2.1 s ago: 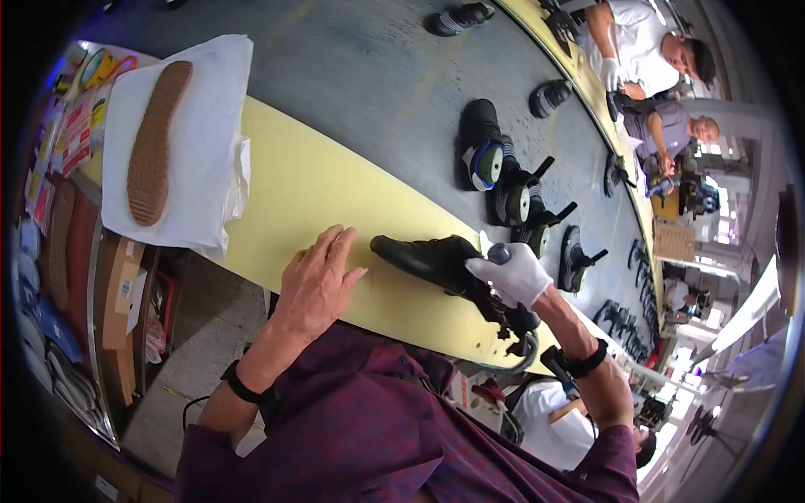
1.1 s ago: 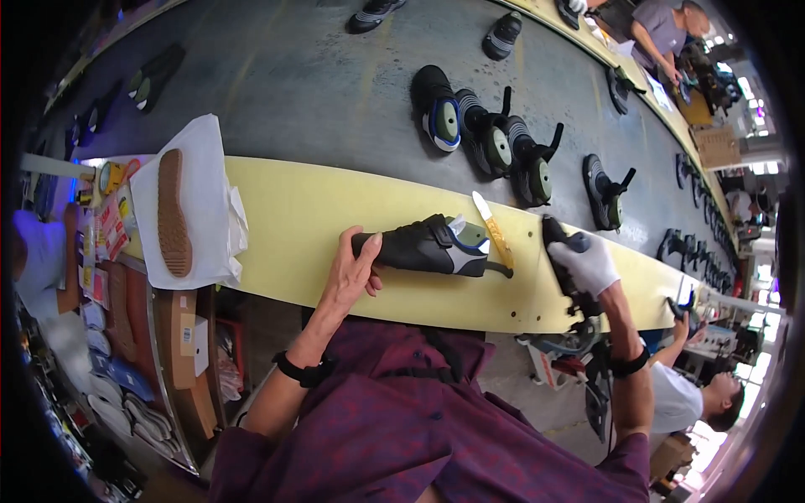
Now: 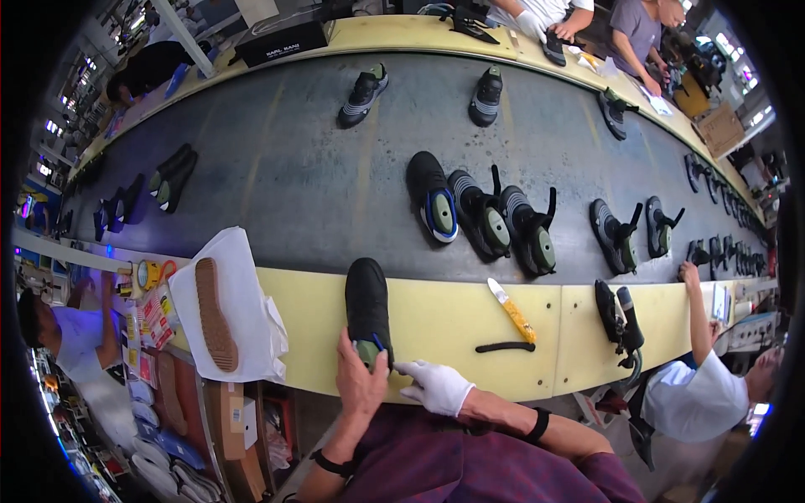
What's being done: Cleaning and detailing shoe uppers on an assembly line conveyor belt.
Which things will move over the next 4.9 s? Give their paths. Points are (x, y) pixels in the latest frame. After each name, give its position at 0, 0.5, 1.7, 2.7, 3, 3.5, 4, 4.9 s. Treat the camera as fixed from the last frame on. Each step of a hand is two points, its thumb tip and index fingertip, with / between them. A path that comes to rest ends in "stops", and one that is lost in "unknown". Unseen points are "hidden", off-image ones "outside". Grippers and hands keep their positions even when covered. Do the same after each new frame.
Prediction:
black shoe with blue collar on a green last: (367, 312) (269, 179) (264, 186) stops
black shoe with blue collar on a green last: (431, 196) (432, 191) (441, 329) (443, 348) (432, 351) (364, 375) stops
large white tissue paper sheet: (245, 308) (245, 308) (245, 308) (245, 308) (245, 308) (253, 311) (268, 305) (270, 326)
left hand: (389, 352)/(339, 328) (281, 207)/(266, 192) (294, 222)/(265, 198) (417, 367)/(414, 331) (250, 340)/(237, 327) (286, 347)/(263, 334) (250, 343)/(251, 349) (257, 326)/(255, 326)
right hand: (406, 389)/(402, 365) (432, 223)/(460, 195) (453, 370)/(475, 327) (441, 387)/(464, 342) (448, 388)/(472, 338) (405, 378)/(404, 336) (285, 333)/(295, 326) (300, 366)/(304, 360)

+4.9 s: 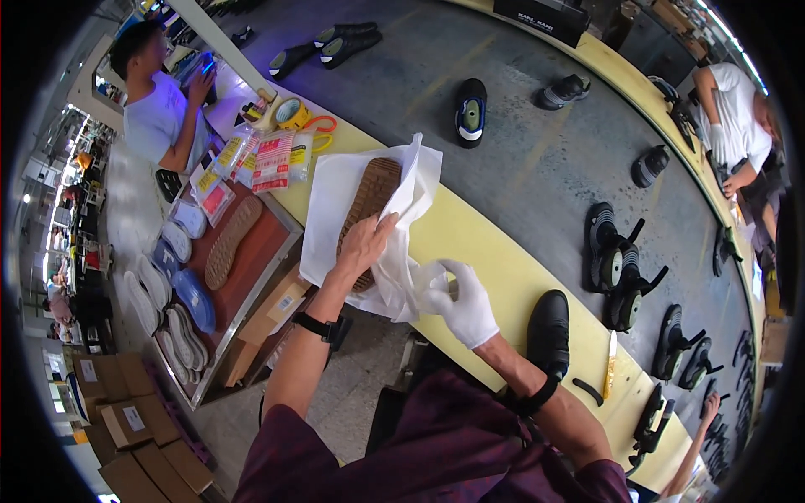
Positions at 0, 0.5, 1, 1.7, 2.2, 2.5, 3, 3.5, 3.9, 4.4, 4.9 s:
black shoe with blue collar on a green last: (548, 333) (548, 333) (548, 333) (548, 333) (548, 333) (548, 333) (548, 333) (585, 368) (581, 367) (603, 378) (597, 372)
yellow-handled knife: (610, 366) (610, 366) (610, 366) (610, 366) (610, 366) (610, 366) (610, 366) (610, 366) (610, 366) (612, 370) (561, 427)
large white tissue paper sheet: (400, 233) (406, 227) (432, 220) (391, 239) (368, 232) (369, 205) stops
crumpled piece of white tissue paper: hidden hidden hidden hidden (519, 385) (548, 407) (551, 392) (526, 405) (552, 408) (565, 426) (577, 412)
left hand: (395, 224)/(384, 223) (401, 264)/(402, 247) (368, 226)/(373, 200) (404, 232)/(415, 219) (399, 225)/(404, 217) (471, 284)/(501, 260) (548, 412)/(548, 393) (504, 406)/(519, 392) (540, 401)/(558, 383) (558, 416)/(575, 411) (564, 405)/(579, 397)
right hand: (431, 288)/(435, 284) (431, 269)/(435, 272) (489, 268)/(501, 271) (411, 286)/(411, 280) (510, 395)/(503, 384) (546, 413)/(534, 414) (572, 404)/(572, 401) (555, 405)/(576, 384) (557, 399)/(563, 391) (604, 389)/(616, 387) (568, 440)/(565, 441)

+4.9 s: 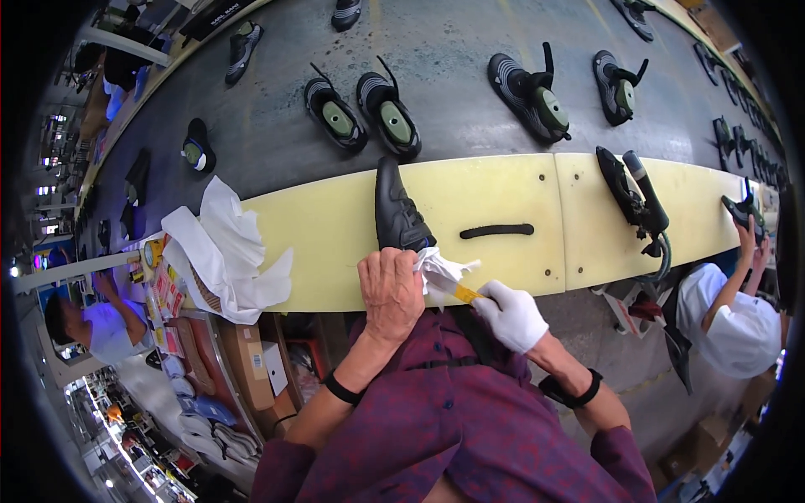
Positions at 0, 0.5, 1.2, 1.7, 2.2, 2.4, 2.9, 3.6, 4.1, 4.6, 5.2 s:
black shoe with blue collar on a green last: (401, 220) (414, 238) (412, 233) (411, 221) (412, 219) (413, 221) (420, 235) (417, 231) (414, 230) (414, 230) (420, 231)
yellow-handled knife: (459, 290) (460, 285) (452, 275) (455, 266) (468, 265) (472, 266) (472, 267) (456, 251) (443, 252) (456, 253) (450, 245)
crumpled piece of white tissue paper: (439, 269) (438, 265) (448, 265) (448, 255) (445, 257) (446, 258) (448, 258) (450, 242) (444, 240) (451, 230) (453, 233)
left hand: (418, 273)/(414, 257) (421, 220)/(427, 196) (402, 214)/(410, 194) (446, 256)/(430, 207) (437, 253)/(435, 209) (442, 260)/(438, 210) (422, 188)/(424, 169) (398, 182)/(411, 168) (397, 183)/(408, 170) (400, 168)/(406, 163) (398, 170)/(404, 167)
right hand: (478, 300)/(483, 300) (469, 293)/(472, 299) (457, 280)/(458, 283) (456, 272)/(459, 274) (483, 276)/(490, 283) (485, 278)/(492, 285) (481, 274)/(493, 280) (467, 251)/(473, 263) (453, 250)/(453, 264) (467, 262)/(475, 279) (456, 242)/(466, 254)

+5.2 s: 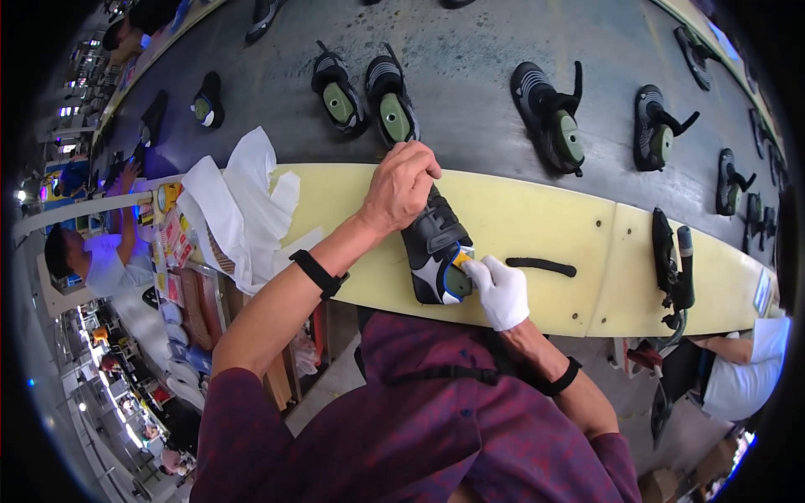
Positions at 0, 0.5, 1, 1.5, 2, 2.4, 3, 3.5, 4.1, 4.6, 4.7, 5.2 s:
black shoe with blue collar on a green last: (434, 239) (440, 242) (438, 241) (438, 240) (439, 243) (439, 242) (442, 242) (446, 257) (479, 246) (466, 252) (458, 255) (451, 257)
small black iron with hose: (672, 259) (672, 259) (672, 259) (672, 259) (672, 259) (672, 259) (672, 259) (672, 259) (674, 257) (577, 261) (534, 263) (516, 255)
yellow-handled knife: (462, 260) (473, 271) (475, 271) (470, 271) (489, 298) (483, 295) (470, 279) (563, 242) (542, 216) (542, 216) hidden hidden
left hand: (422, 174)/(430, 171) (447, 198)/(444, 191) (428, 225)/(440, 188) (423, 234)/(443, 191) (420, 231)/(446, 187) (426, 233)/(444, 192) (423, 233)/(446, 193) (428, 252)/(421, 205) (441, 270)/(433, 232) (423, 282)/(406, 248) (420, 280)/(403, 249) (433, 277)/(407, 254)
right hand: (467, 263)/(475, 276) (459, 275)/(480, 276) (462, 271)/(483, 272) (457, 276)/(479, 280) (484, 309)/(495, 312) (486, 308)/(498, 316) (468, 285)/(479, 293) (551, 256)/(564, 256) (667, 229)/(688, 217) (555, 250)/(581, 230) (492, 256)/(526, 230) (477, 255)/(510, 235)

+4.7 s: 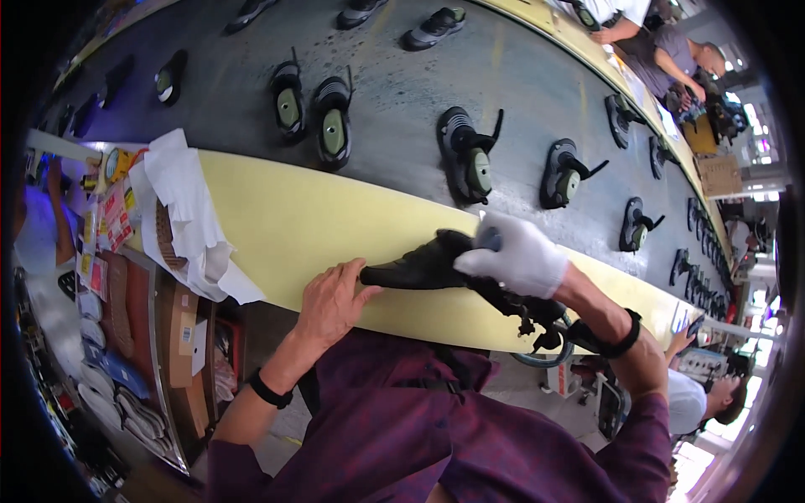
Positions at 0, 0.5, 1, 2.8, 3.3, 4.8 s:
black shoe with blue collar on a green last: (418, 268) (410, 270) (424, 272) (446, 274) (441, 277) (454, 284)
small black iron with hose: (491, 274) (474, 270) (483, 270) (526, 258) (503, 272) (516, 279)
left hand: (375, 291)/(362, 260) (388, 288)/(365, 265) (317, 218)/(303, 207) (402, 289)/(383, 264) (414, 294)/(393, 267) (414, 296)/(382, 293)
right hand: (458, 265)/(482, 250) (437, 268)/(465, 254) (441, 267)/(471, 256) (497, 254)/(518, 241) (463, 270)/(492, 260) (487, 271)/(509, 257)

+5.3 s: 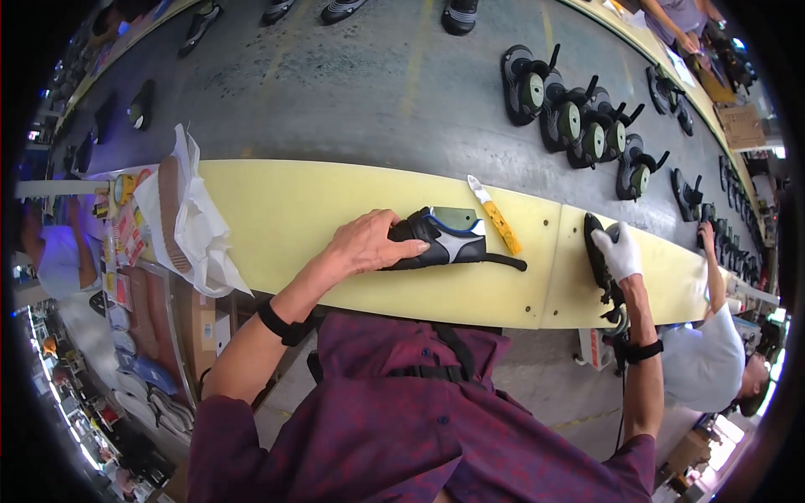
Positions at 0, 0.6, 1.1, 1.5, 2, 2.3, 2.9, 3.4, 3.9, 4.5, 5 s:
black shoe with blue collar on a green last: (430, 241) (424, 244) (427, 244) (435, 249) (453, 257) (442, 254) (447, 261) (461, 256) (460, 258) (447, 255) (448, 258)
small black iron with hose: (604, 255) (615, 261) (615, 261) (615, 261) (615, 261) (615, 261) (615, 261) (615, 261) (615, 267) (523, 268) (523, 268)
left hand: (421, 246)/(390, 226) (423, 253)/(404, 228) (424, 267)/(409, 216) (429, 271)/(418, 220) (422, 278)/(429, 227) (429, 277)/(430, 223) (432, 280)/(454, 253) (436, 277)/(464, 261) (421, 266)/(428, 230) (403, 257)/(387, 221) (367, 241)/(359, 236)
right hand: (595, 233)/(609, 239) (436, 253)/(454, 207) (438, 250)/(448, 208) (443, 234)/(439, 219) (460, 212)/(465, 211) (434, 208)/(444, 195) (437, 192)/(441, 197) (490, 184)/(494, 173) (616, 255)/(624, 244) (480, 265)/(506, 261) (487, 264)/(514, 260)

